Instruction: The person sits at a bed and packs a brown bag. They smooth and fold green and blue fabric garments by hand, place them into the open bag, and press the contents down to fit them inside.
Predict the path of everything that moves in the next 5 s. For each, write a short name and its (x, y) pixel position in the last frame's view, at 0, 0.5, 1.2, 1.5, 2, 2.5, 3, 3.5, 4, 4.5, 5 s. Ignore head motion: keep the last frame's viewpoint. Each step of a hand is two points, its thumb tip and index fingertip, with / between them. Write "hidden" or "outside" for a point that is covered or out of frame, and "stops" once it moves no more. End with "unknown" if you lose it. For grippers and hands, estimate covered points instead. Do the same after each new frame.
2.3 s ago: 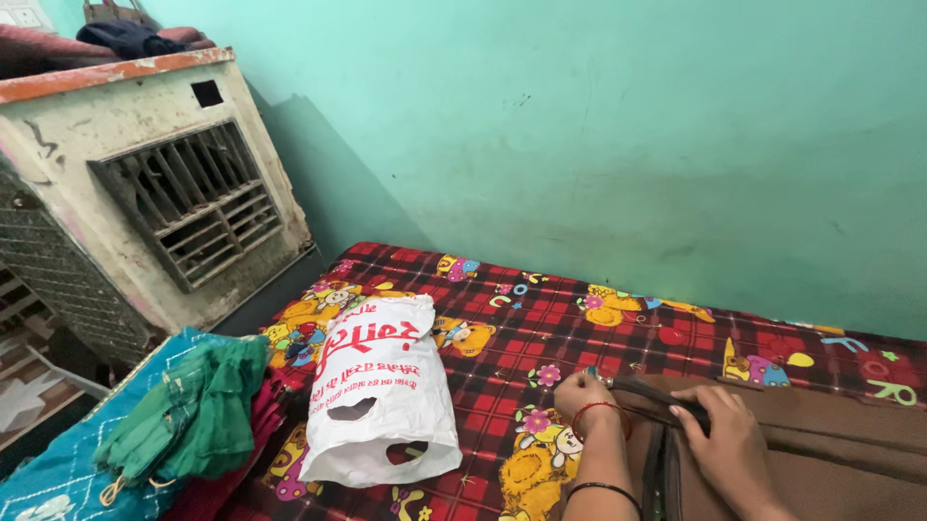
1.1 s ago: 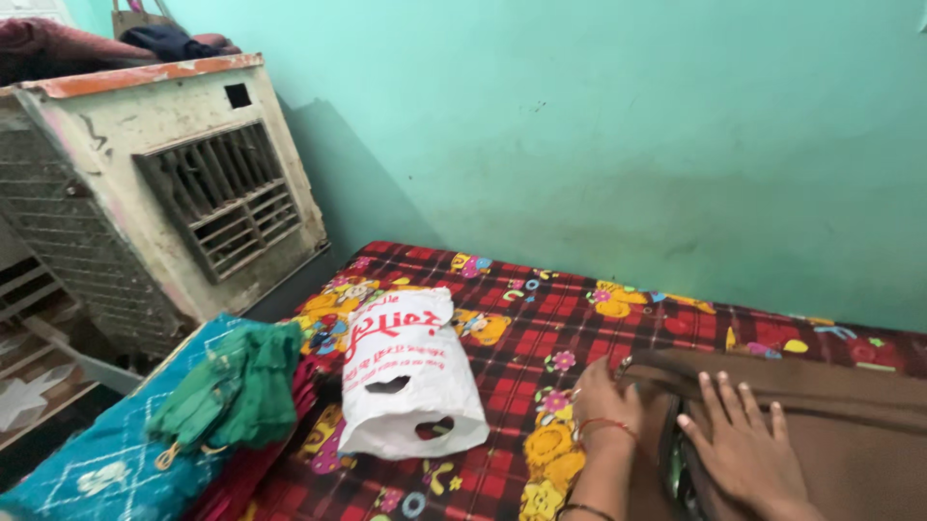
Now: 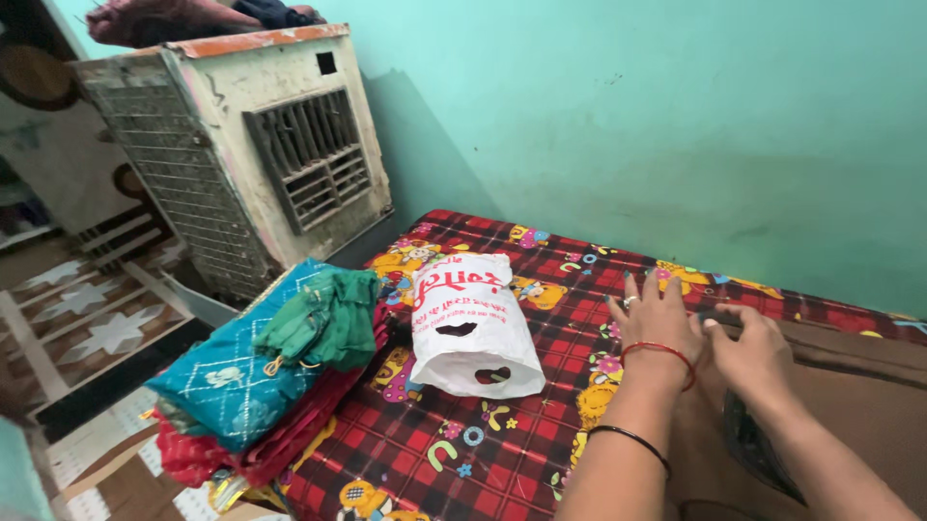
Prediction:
green fabric garment: (324, 321) (324, 321) (324, 321) (324, 321) (324, 321) (324, 321) (324, 321) (335, 322) (337, 314) (358, 294) (377, 258)
left hand: (696, 321)/(671, 276) (688, 331)/(662, 288) (600, 329)/(579, 286) (526, 323)/(510, 283) (478, 318)/(463, 284) (435, 298)/(421, 271) (395, 265)/(390, 247) (355, 293)/(338, 267) (347, 293)/(331, 286) (388, 236)/(388, 238) (455, 211)/(471, 222)
right hand: (709, 323)/(723, 307) (714, 320)/(722, 302) (629, 314)/(641, 297) (551, 317)/(564, 301) (499, 316)/(515, 300) (451, 288)/(463, 275) (420, 275)/(432, 261) (384, 321)/(419, 300) (392, 299)/(412, 295) (416, 271)/(439, 261) (454, 223)/(445, 235)

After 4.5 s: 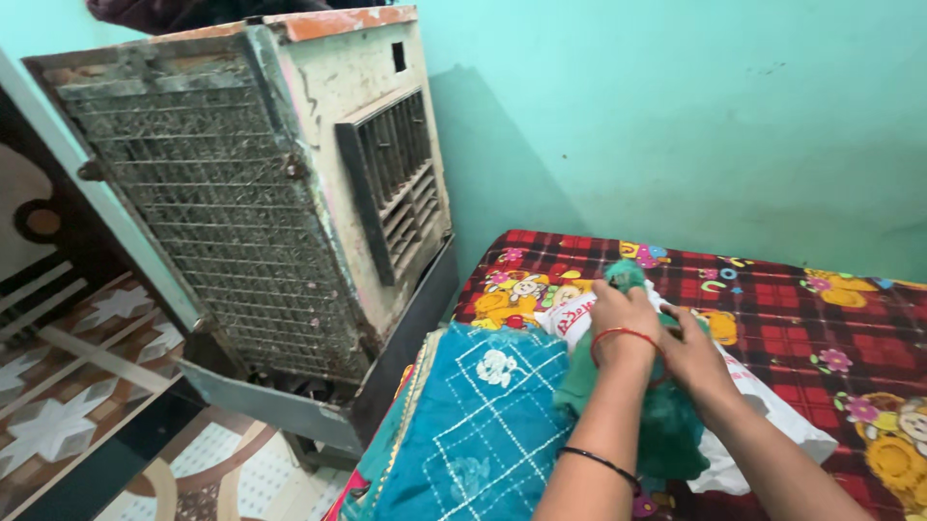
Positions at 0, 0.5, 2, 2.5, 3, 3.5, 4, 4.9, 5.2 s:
green fabric garment: (645, 384) (772, 344) outside outside outside outside outside outside outside
left hand: (629, 285)/(607, 285) (808, 253)/(783, 261) outside outside outside outside (886, 252)/(905, 253) outside outside
right hand: (653, 327)/(661, 307) (847, 275)/(775, 287) outside outside outside outside outside outside outside

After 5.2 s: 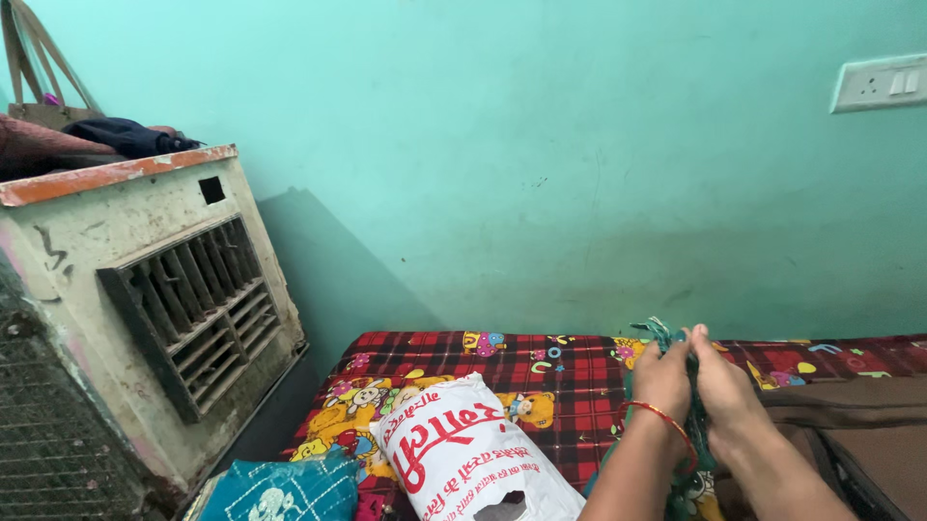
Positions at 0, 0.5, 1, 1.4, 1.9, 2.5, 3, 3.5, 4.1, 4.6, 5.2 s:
green fabric garment: (687, 420) (681, 420) (674, 422) (680, 422) (686, 422) (698, 431) (674, 430) (666, 413) (668, 411) (677, 415) (698, 416)
left hand: (681, 337)/(693, 343) (704, 342)/(682, 333) (692, 360)/(683, 339) (692, 369)/(673, 344) (702, 390)/(686, 356) (685, 400)/(675, 366) (649, 379)/(636, 358) (619, 372)/(606, 351) (614, 370)/(618, 361) (641, 385)/(635, 374) (632, 393)/(631, 378)
right hand: (702, 330)/(671, 337) (745, 317)/(669, 336) (719, 318)/(682, 332) (720, 310)/(679, 319) (768, 325)/(702, 329) (688, 325)/(676, 340) (667, 377)/(677, 378) (691, 344)/(689, 352) (686, 335)/(696, 333) (675, 355)/(676, 346) (714, 337)/(714, 332)

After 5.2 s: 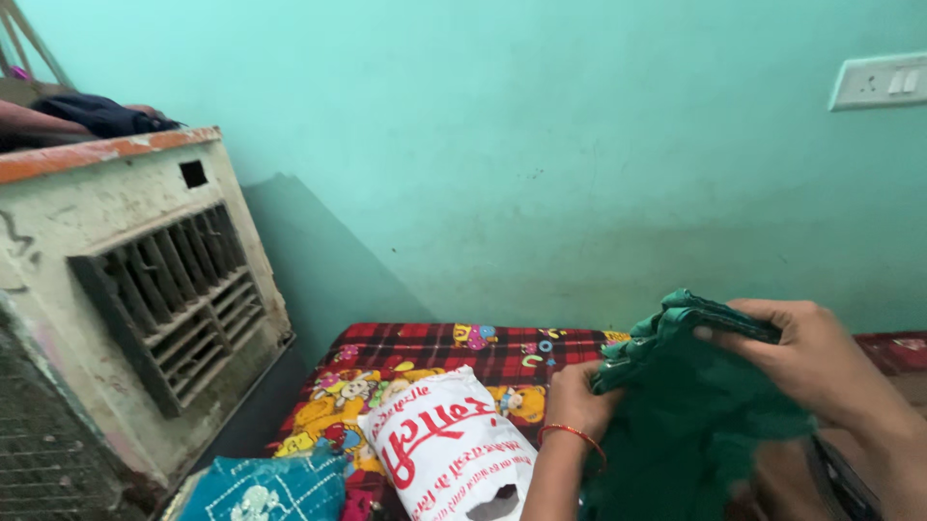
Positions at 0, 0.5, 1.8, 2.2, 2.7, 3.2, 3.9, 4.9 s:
green fabric garment: (688, 412) outside (729, 519) outside outside outside outside outside
left hand: (621, 389)/(620, 374) outside/(642, 516) (634, 470)/(646, 450) outside outside outside outside outside
right hand: (706, 334)/(705, 328) (735, 512)/(742, 507) (794, 476)/(772, 455) outside outside outside outside outside

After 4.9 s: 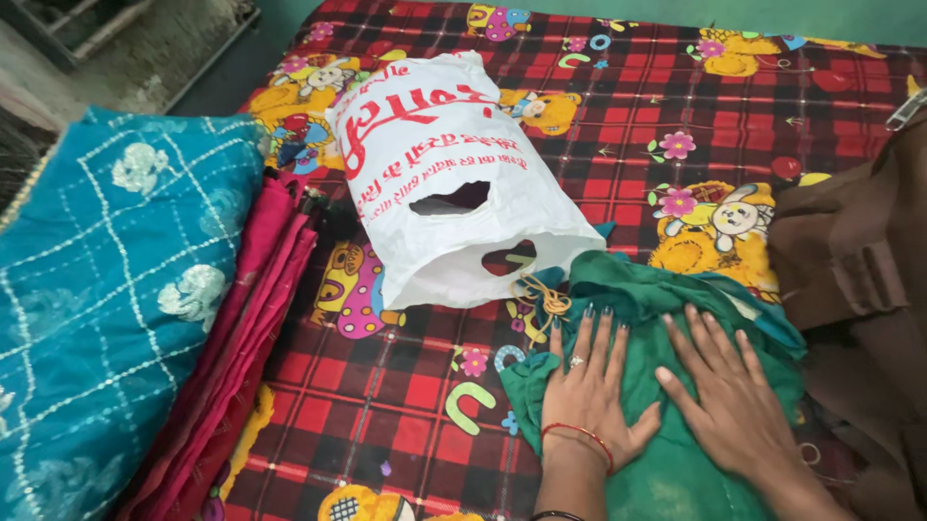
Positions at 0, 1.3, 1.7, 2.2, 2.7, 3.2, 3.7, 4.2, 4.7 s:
left hand: (657, 407)/(616, 322) (661, 408)/(616, 322) (663, 415)/(615, 326) (663, 417)/(611, 322) (655, 430)/(603, 330) (661, 420)/(612, 324) (664, 418)/(608, 327) (658, 414)/(607, 325) (662, 409)/(604, 325)
right hand: (661, 380)/(671, 319) (650, 344)/(647, 292) (641, 330)/(646, 283) (636, 322)/(640, 284) (614, 343)/(603, 299) (638, 310)/(617, 291) (648, 349)/(660, 293) (652, 384)/(655, 327) (657, 392)/(672, 336)

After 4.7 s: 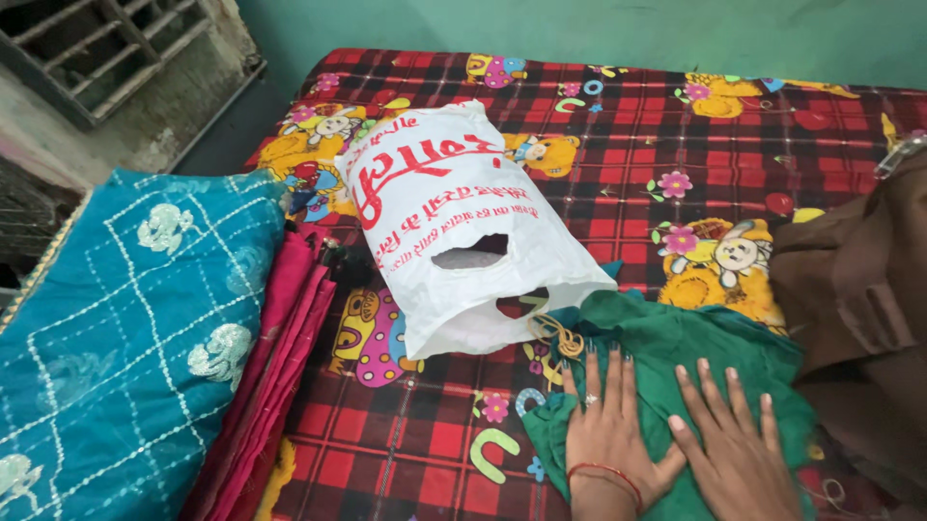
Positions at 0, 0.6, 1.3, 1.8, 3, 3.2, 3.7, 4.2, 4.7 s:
green fabric garment: (666, 410) (664, 416) (671, 438) (657, 457) (671, 455) (672, 458) (687, 473) (666, 432) (654, 443)
left hand: (680, 439)/(617, 355) (675, 432)/(616, 351) (674, 437)/(614, 350) (707, 498)/(694, 410) outside/(708, 450) outside/(704, 450) outside/(700, 449) (623, 418)/(650, 397) outside/(743, 468)
right hand: (673, 422)/(684, 365) (669, 420)/(676, 365) (681, 449)/(684, 391) outside/(734, 469) outside outside outside (814, 505)/(741, 495) (660, 502)/(678, 444)

